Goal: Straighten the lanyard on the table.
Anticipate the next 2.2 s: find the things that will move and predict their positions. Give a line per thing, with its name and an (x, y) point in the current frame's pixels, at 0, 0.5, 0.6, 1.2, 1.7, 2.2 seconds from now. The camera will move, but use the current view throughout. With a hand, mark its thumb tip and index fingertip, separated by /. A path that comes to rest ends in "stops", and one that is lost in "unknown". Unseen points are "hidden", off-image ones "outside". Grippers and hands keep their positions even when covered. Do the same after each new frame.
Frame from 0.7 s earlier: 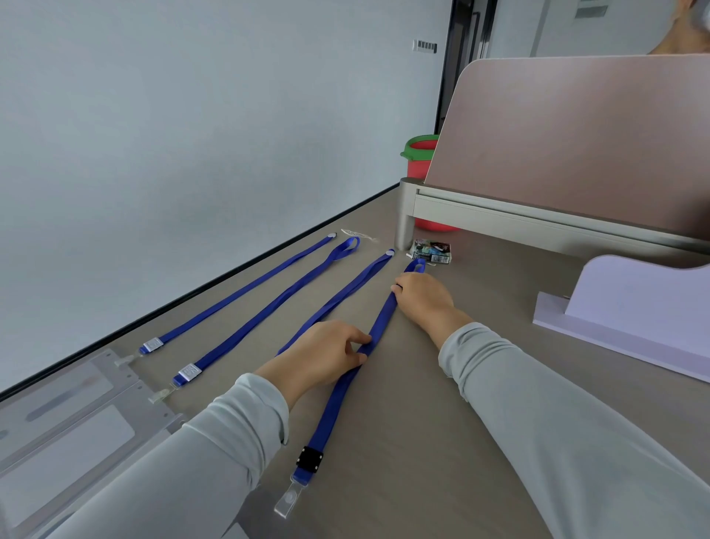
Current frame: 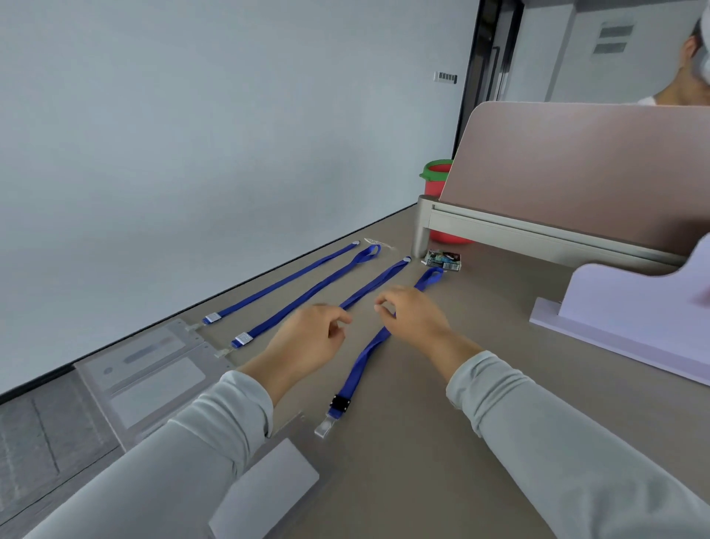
blue lanyard with black buckle and clear badge holder: (369, 348) (364, 357) (362, 355) (354, 354) stops
left hand: (347, 322)/(356, 312) (307, 481)/(327, 457) (302, 485)/(324, 454) (286, 480)/(310, 441) (282, 479)/(306, 441) (276, 471)/(302, 441)
right hand: (379, 302)/(378, 303) (359, 351)/(377, 343) (356, 351)/(378, 340) (337, 364)/(370, 328) stops

